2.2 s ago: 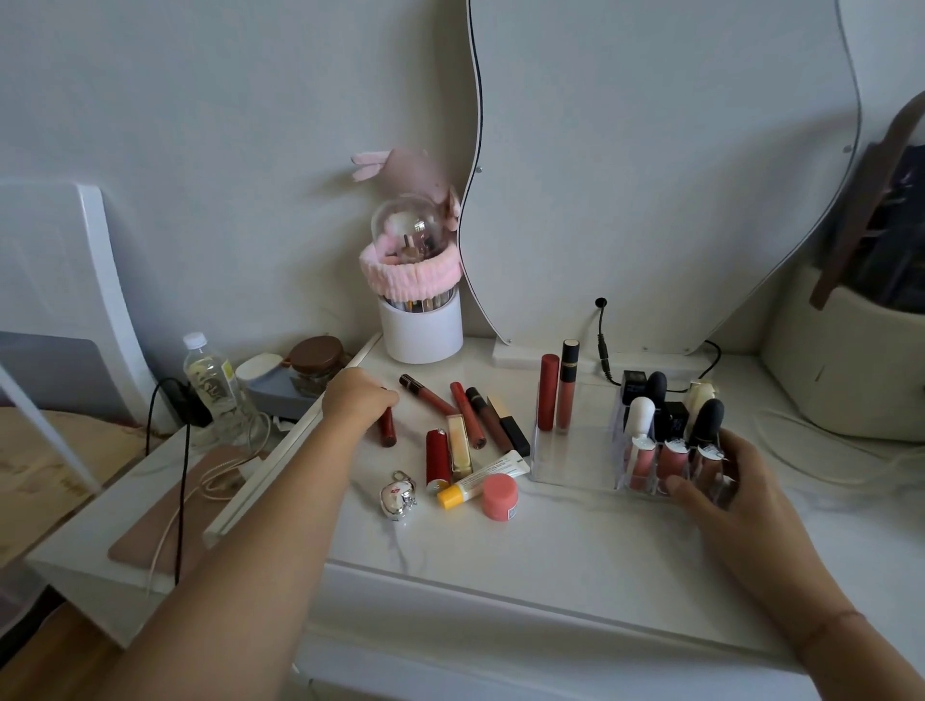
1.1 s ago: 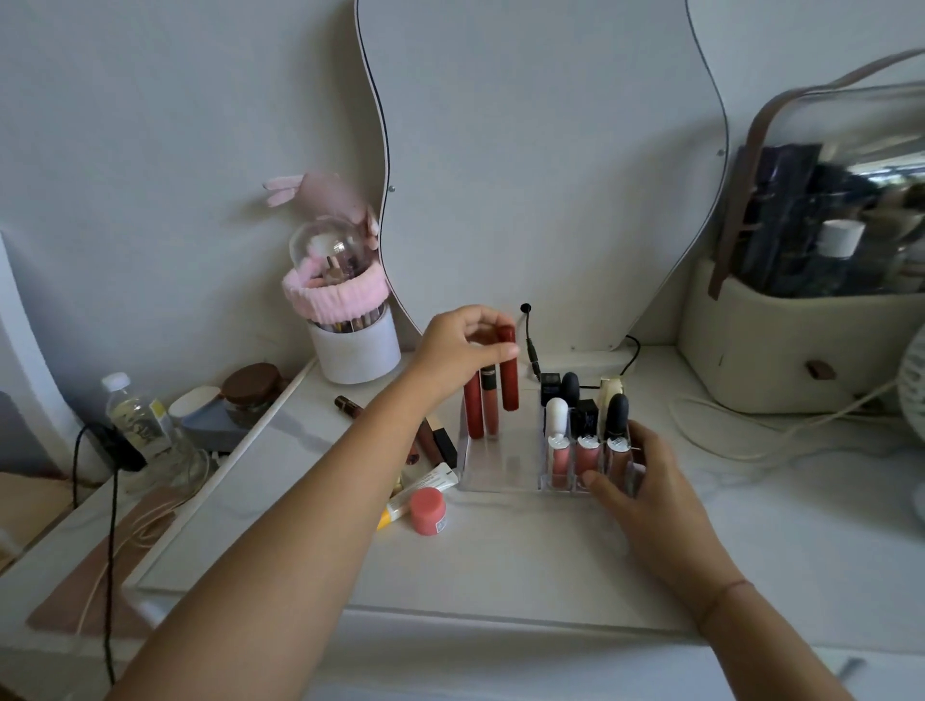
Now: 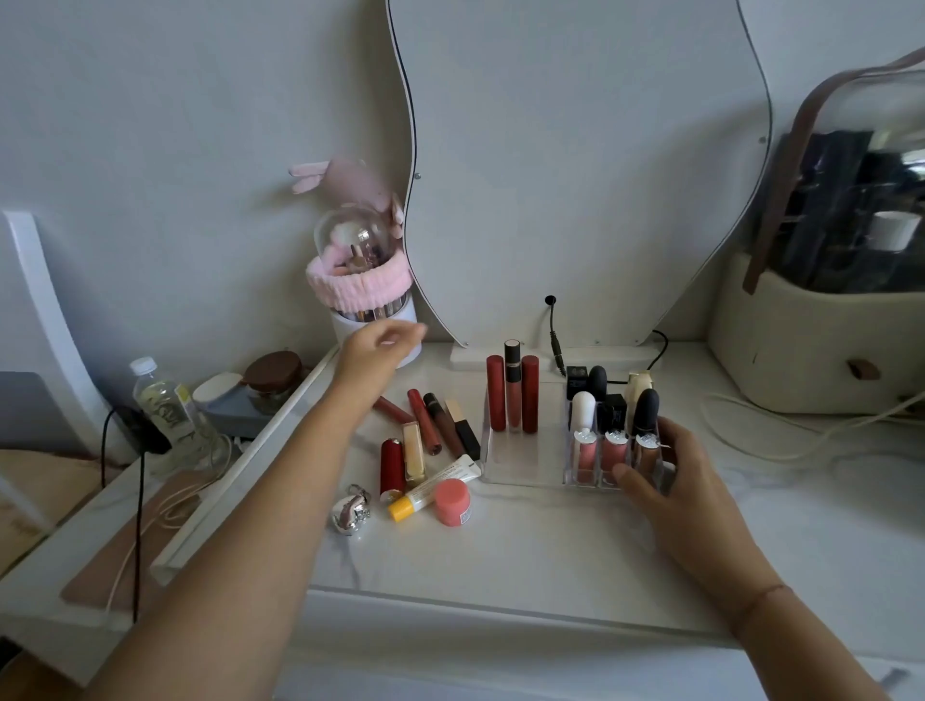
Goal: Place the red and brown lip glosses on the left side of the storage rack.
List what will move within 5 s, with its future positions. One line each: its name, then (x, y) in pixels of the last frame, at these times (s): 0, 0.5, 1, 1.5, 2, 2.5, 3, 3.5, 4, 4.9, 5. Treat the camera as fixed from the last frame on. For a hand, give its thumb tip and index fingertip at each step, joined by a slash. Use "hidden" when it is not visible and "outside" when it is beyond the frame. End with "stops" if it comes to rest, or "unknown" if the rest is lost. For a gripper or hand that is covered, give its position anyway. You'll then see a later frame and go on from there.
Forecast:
red lip gloss with black cap: (389, 408) (382, 413) (372, 362) (550, 321) (551, 386) stops
gold lipstick: (413, 451) (413, 451) (413, 451) (413, 451) (413, 451) (413, 451) (413, 451) (413, 454) (407, 431) (496, 403) (502, 412)
left hand: (424, 327)/(420, 331) (396, 385)/(367, 391) (378, 311)/(376, 307) (556, 287)/(549, 268) (562, 358)/(557, 340) (562, 360)/(558, 335) (426, 406)/(414, 393) (430, 459)/(427, 428) (432, 451)/(410, 401) (501, 397)/(498, 367) (497, 402)/(493, 373)

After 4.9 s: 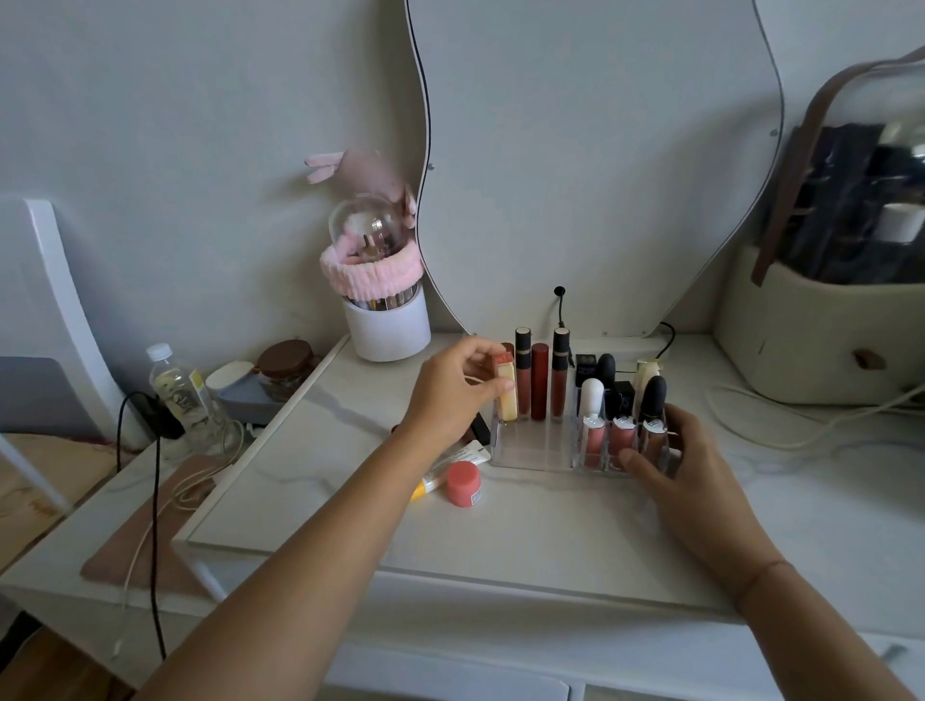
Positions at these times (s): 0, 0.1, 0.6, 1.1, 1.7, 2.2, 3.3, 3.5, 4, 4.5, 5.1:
bright red lip gloss tube: (434, 408) (434, 408) (434, 408) (434, 408) (434, 408) (426, 408) (470, 320) (531, 344) (529, 382) stops
left hand: (510, 383)/(508, 354) (507, 387)/(503, 359) (527, 390)/(505, 367) (510, 381)/(503, 372) (418, 342)/(409, 350) (432, 395)/(418, 377) (461, 286)/(456, 266) (534, 321)/(527, 295) (540, 358)/(532, 338) (538, 351)/(526, 327) (530, 341)/(515, 329)

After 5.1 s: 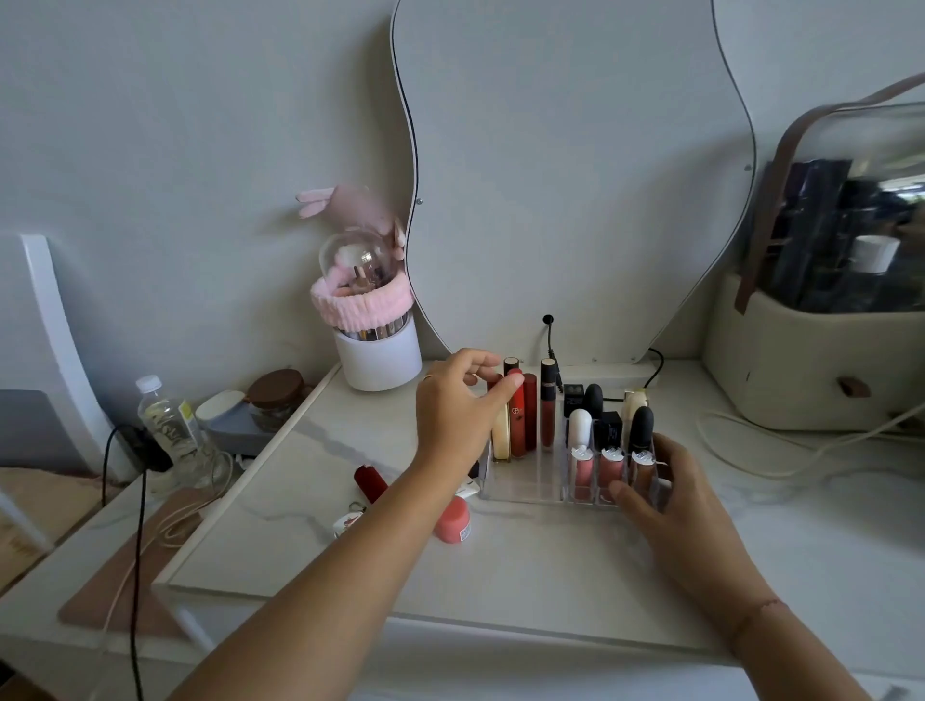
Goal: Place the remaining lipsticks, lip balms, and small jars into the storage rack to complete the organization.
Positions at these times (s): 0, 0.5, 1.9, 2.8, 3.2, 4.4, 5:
red lipstick with silver end: (371, 486) (378, 495) (494, 449) (494, 446) (494, 444) stops
left hand: (518, 373)/(503, 360) (402, 460)/(365, 476) (502, 436)/(493, 405) (504, 455)/(479, 428) (511, 450)/(482, 442) (512, 442)/(480, 442) (504, 443)/(486, 444)

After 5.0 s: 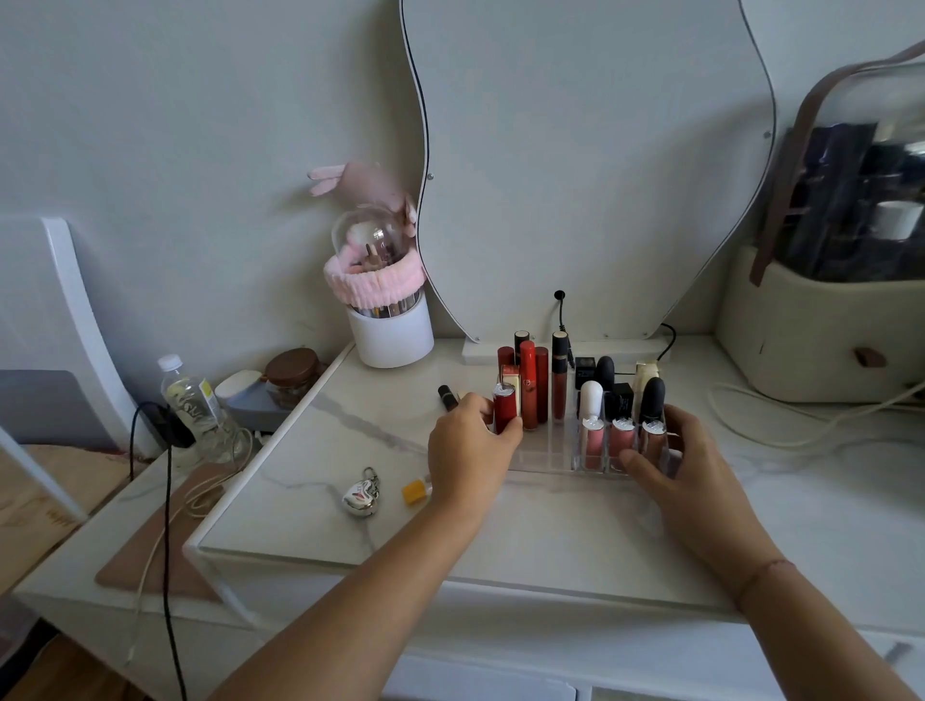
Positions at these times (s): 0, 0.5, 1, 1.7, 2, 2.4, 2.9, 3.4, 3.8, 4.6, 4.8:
red lipstick with silver end: (504, 412) (504, 412) (505, 372) (501, 404) (512, 417) stops
brown lip gloss: (448, 397) (448, 397) (448, 397) (448, 397) (448, 397) (453, 408) (458, 417) (458, 419) (447, 426) (466, 333) (520, 361)
left hand: (516, 415)/(498, 416) (516, 415)/(497, 407) (518, 368)/(494, 356) (508, 404)/(496, 377) (518, 415)/(517, 380) (493, 381)/(473, 367) (460, 386)/(436, 390) (466, 394)/(443, 398) (459, 405)/(434, 405) (464, 302)/(446, 278) (528, 335)/(513, 307)

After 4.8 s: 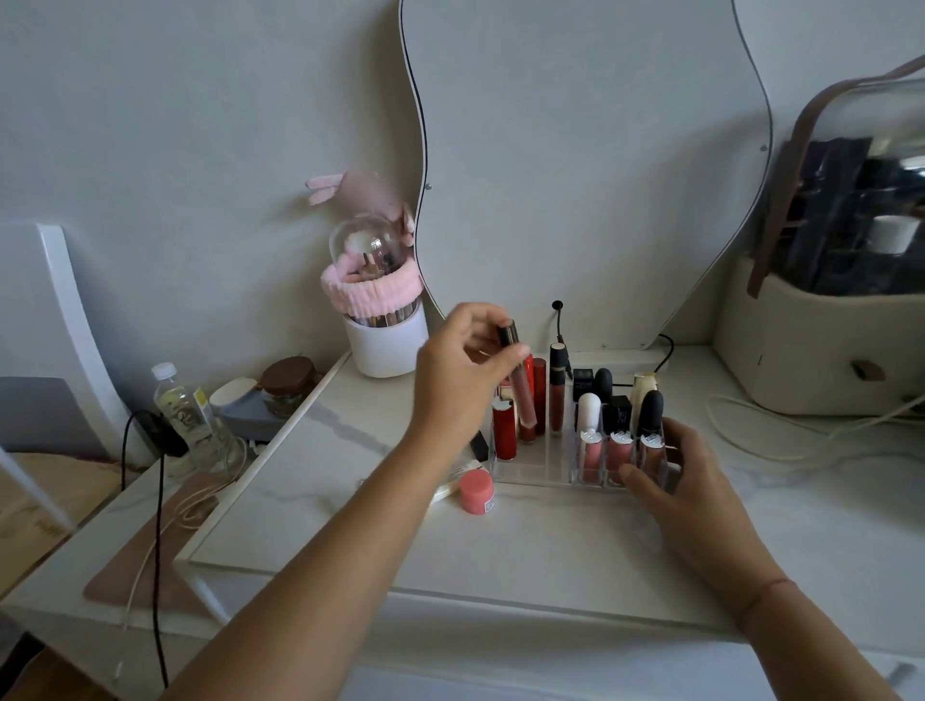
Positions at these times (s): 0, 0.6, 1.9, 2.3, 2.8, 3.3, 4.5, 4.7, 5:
brown lip gloss: (517, 374) (527, 404) stops
black and gold lipstick: (480, 447) hidden (453, 435) (419, 442) (489, 366) (556, 379) (545, 407) (548, 406) (547, 414)
left hand: (526, 348)/(511, 320) (539, 391)/(524, 358) (461, 409)/(444, 403) (441, 407)/(434, 400) (483, 332)/(481, 312) (557, 354)/(565, 335) (557, 373)/(562, 362) (557, 368)/(557, 352) (450, 424)/(450, 404)

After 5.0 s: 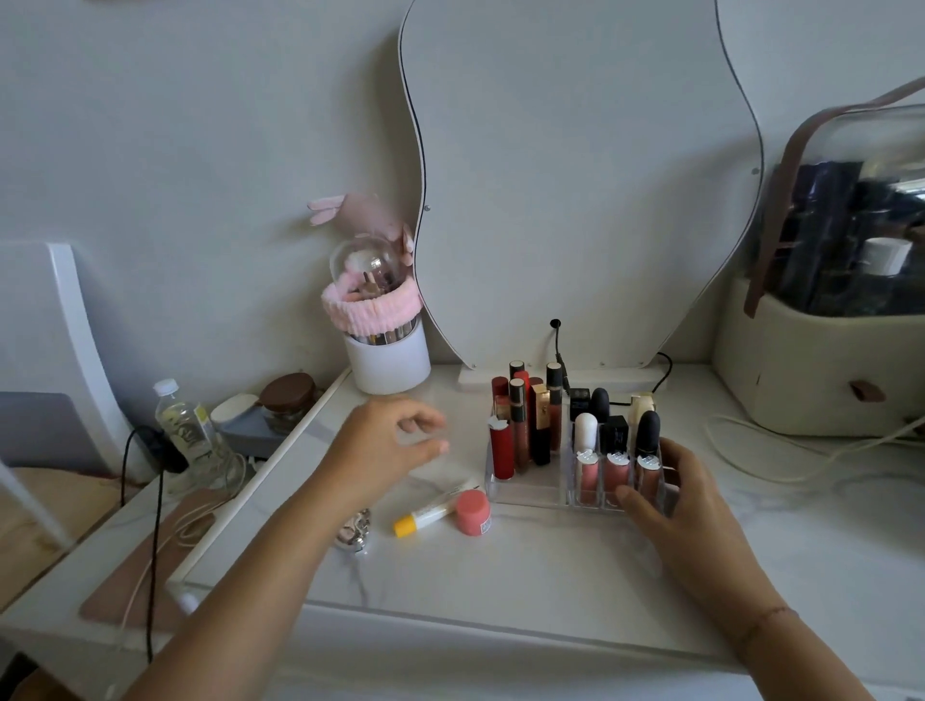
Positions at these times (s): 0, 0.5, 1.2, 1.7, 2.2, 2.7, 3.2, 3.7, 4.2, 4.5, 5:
white lip balm tube with yellow cap: (435, 510) (445, 470) (553, 385) (569, 398) (560, 424) stops
round silver keychain lip balm: (353, 530) (353, 530) (353, 530) (353, 530) (353, 530) (353, 530) (346, 531) (468, 447) (513, 442) (517, 465) (513, 475)
left hand: (446, 444)/(446, 423) (437, 483)/(441, 468) (563, 379)/(561, 355) (574, 362)/(580, 364) (558, 372)/(564, 380) (525, 395)/(520, 382) (374, 545)/(368, 511) (480, 462)/(478, 422) (526, 454)/(516, 412) (528, 478)/(523, 438) (522, 479)/(514, 454)

